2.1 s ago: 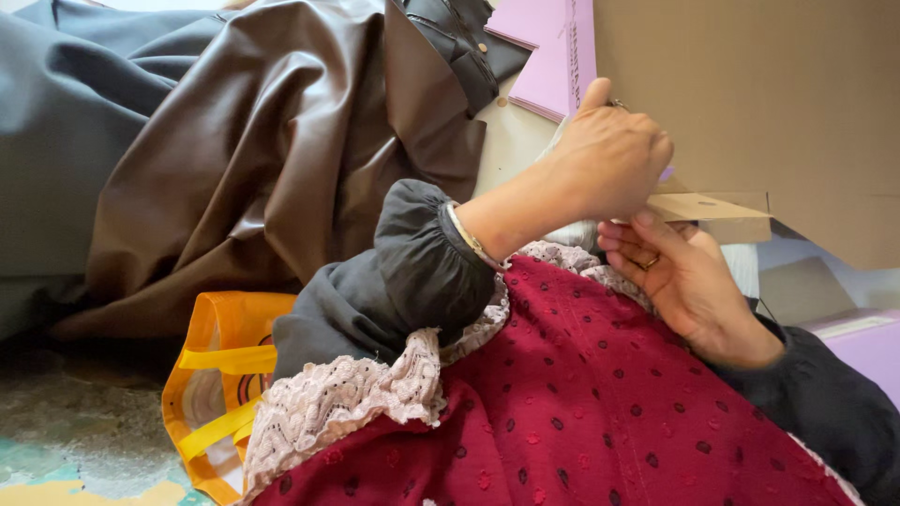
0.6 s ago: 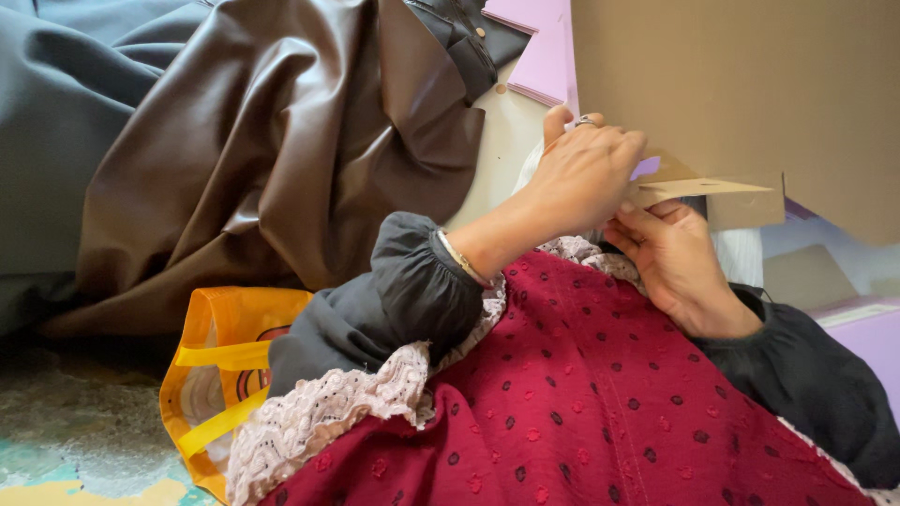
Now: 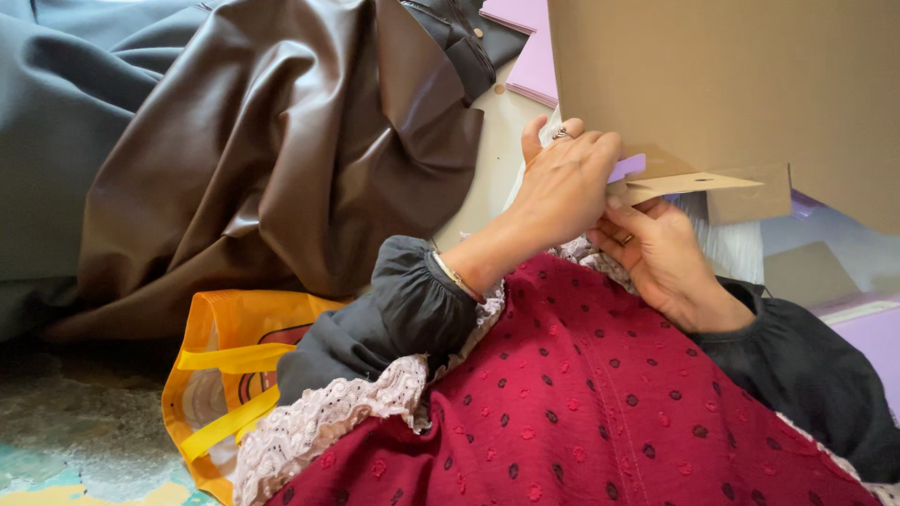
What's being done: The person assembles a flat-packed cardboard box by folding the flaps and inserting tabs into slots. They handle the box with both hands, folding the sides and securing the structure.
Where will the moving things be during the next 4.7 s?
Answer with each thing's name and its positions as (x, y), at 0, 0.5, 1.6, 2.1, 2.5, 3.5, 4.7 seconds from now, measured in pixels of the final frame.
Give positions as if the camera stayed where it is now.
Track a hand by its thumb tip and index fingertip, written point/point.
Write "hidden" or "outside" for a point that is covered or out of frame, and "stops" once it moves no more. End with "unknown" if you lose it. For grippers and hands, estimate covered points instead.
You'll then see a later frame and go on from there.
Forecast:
purple and brown cardboard box: (728, 105) (720, 108) (742, 125) (763, 117) (779, 118) (836, 95) (865, 79)
left hand: (605, 177)/(611, 160) (598, 185)/(611, 168) (619, 197)/(628, 174) (625, 186)/(652, 166) (637, 183)/(665, 175) (666, 148)/(664, 148) (689, 147)/(694, 140)
right hand: (618, 200)/(612, 191) (616, 205)/(610, 197) (624, 202)/(615, 200) (634, 200)/(625, 194) (643, 205)/(641, 196) (678, 190)/(669, 184) (688, 186)/(678, 173)

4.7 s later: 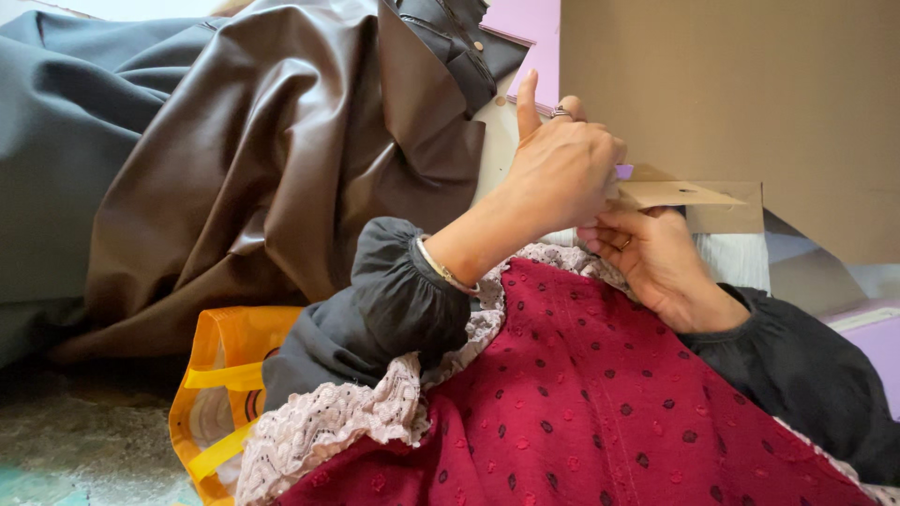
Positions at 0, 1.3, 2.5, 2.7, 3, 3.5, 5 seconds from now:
purple and brown cardboard box: (734, 119) (767, 117) (792, 51) (804, 45) (734, 70) (685, 106) (683, 105)
left hand: (597, 180)/(601, 173) (620, 189)/(653, 169) (611, 108)/(644, 107) (631, 141)/(650, 134) (586, 235)/(617, 210) (579, 281)/(599, 268) (557, 266)/(559, 262)
right hand: (607, 210)/(600, 199) (621, 206)/(618, 197) (726, 132)/(722, 116) (732, 183)/(721, 162) (666, 193)/(651, 191) (602, 260)/(594, 248) (600, 270)/(597, 250)

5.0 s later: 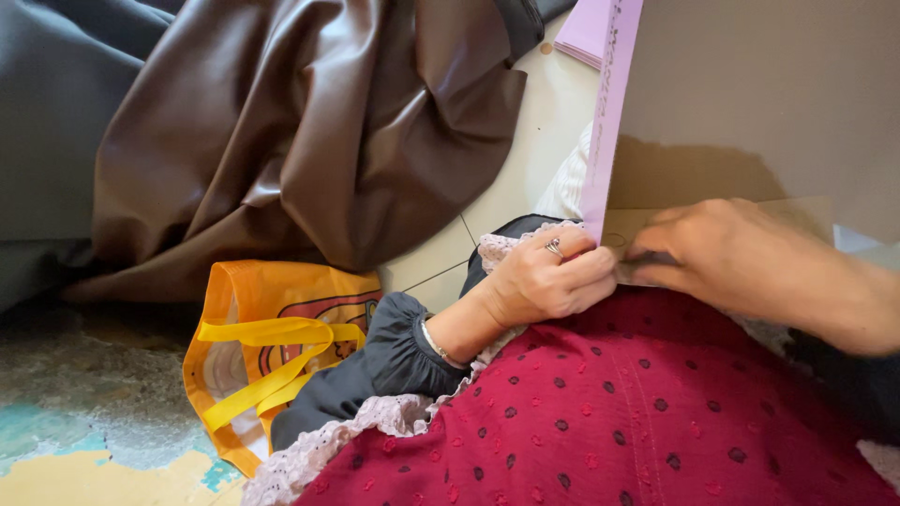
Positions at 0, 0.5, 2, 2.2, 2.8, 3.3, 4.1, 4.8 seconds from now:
purple and brown cardboard box: (759, 119) (778, 113) (848, 52) (864, 59) outside outside outside outside
left hand: (596, 277)/(599, 274) (613, 267)/(612, 266) (634, 253)/(639, 248) (649, 258)/(643, 253) (658, 256)/(669, 239) (757, 235)/(765, 201) (761, 225)/(770, 193) (640, 290)/(660, 284)
right hand: (638, 281)/(636, 258) (638, 265)/(655, 245) (677, 260)/(685, 240) (677, 266)/(679, 244) (685, 245)/(694, 233) (845, 231)/(792, 194) (793, 212)/(830, 202) (686, 267)/(680, 245)

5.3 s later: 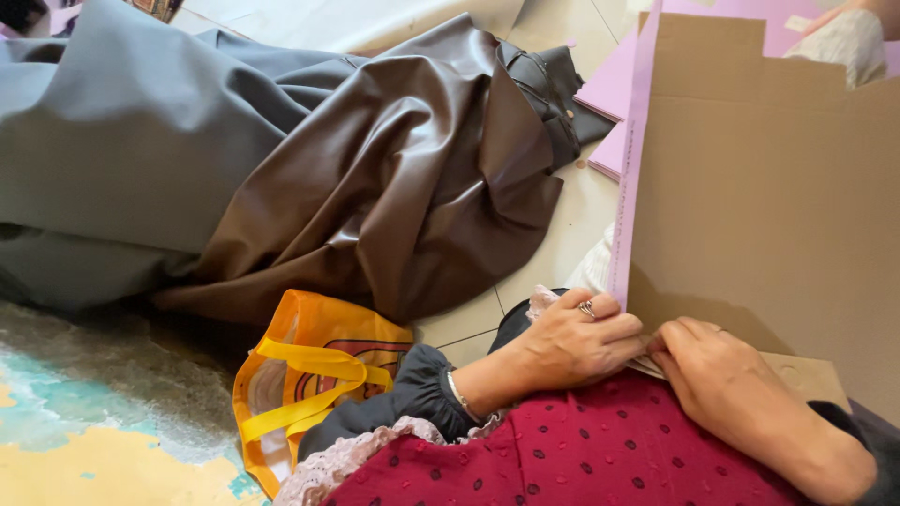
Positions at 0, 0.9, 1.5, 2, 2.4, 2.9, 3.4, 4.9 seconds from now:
purple and brown cardboard box: (766, 211) (776, 204) (790, 198) (790, 179) (789, 186) (801, 176) (824, 194) outside
left hand: (628, 355)/(632, 345) (649, 359)/(648, 341) (652, 356)/(652, 359) (648, 359)/(645, 364) (650, 362)/(654, 367) (654, 364)/(662, 375) (672, 320)/(680, 315) (657, 270)/(675, 263)
right hand: (663, 358)/(664, 349) (678, 345)/(682, 336) (689, 353)/(697, 353) (670, 372)/(688, 355) (673, 359)/(686, 343) (688, 361)/(700, 361) (692, 318)/(699, 303) (698, 289)/(700, 269)

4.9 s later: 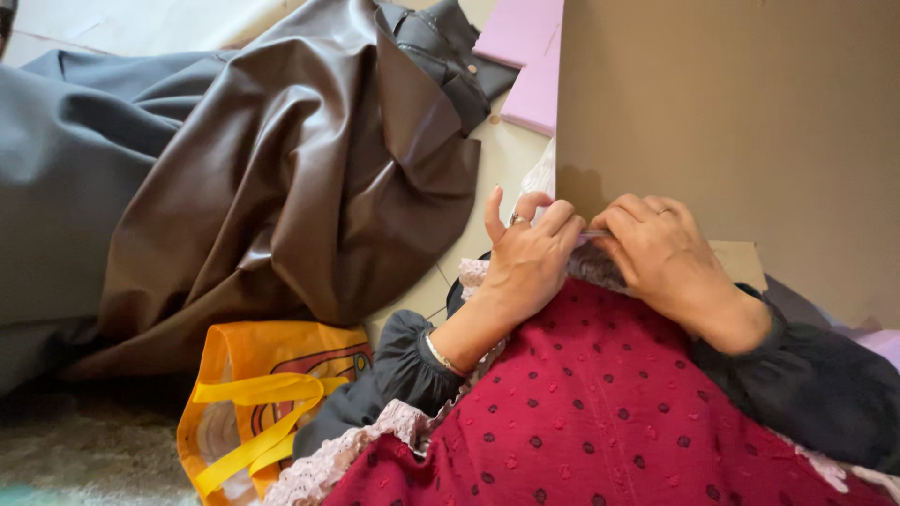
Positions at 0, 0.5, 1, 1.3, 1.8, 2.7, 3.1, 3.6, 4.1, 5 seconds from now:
purple and brown cardboard box: (731, 141) (725, 102) (711, 97) (707, 84) (763, 49) (748, 58) (695, 26) (643, 28) (707, 26) (716, 52)
left hand: (564, 234)/(578, 224) (537, 183)/(541, 177) (574, 224)/(584, 206) (641, 211)/(638, 215) (599, 225)/(603, 220) (650, 216)/(646, 188) (652, 163)/(647, 148) (663, 158)/(675, 94) (688, 142)/(687, 148) (683, 173)/(678, 163)

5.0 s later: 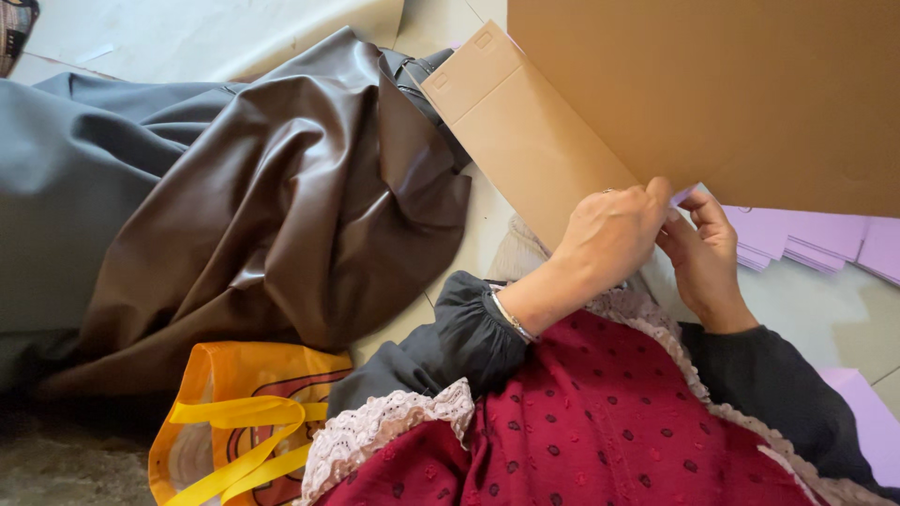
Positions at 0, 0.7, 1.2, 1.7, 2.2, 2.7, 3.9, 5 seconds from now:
purple and brown cardboard box: (675, 112) (687, 130) (698, 199) (693, 212) (656, 205) (648, 192) (632, 155) (656, 174)
left hand: (650, 216)/(645, 206) (612, 202)/(604, 159) (498, 223)/(494, 177) (478, 257)/(553, 244) (530, 248)/(531, 223) (525, 238)/(540, 208) (677, 259)/(701, 251) (622, 293)/(653, 304)
right hand: (669, 214)/(670, 197) (781, 210)/(734, 191) (872, 306)/(820, 276) (861, 257)/(815, 227) (840, 217)/(799, 189) (795, 188)/(763, 160) (750, 291)/(762, 294) outside/(883, 270)

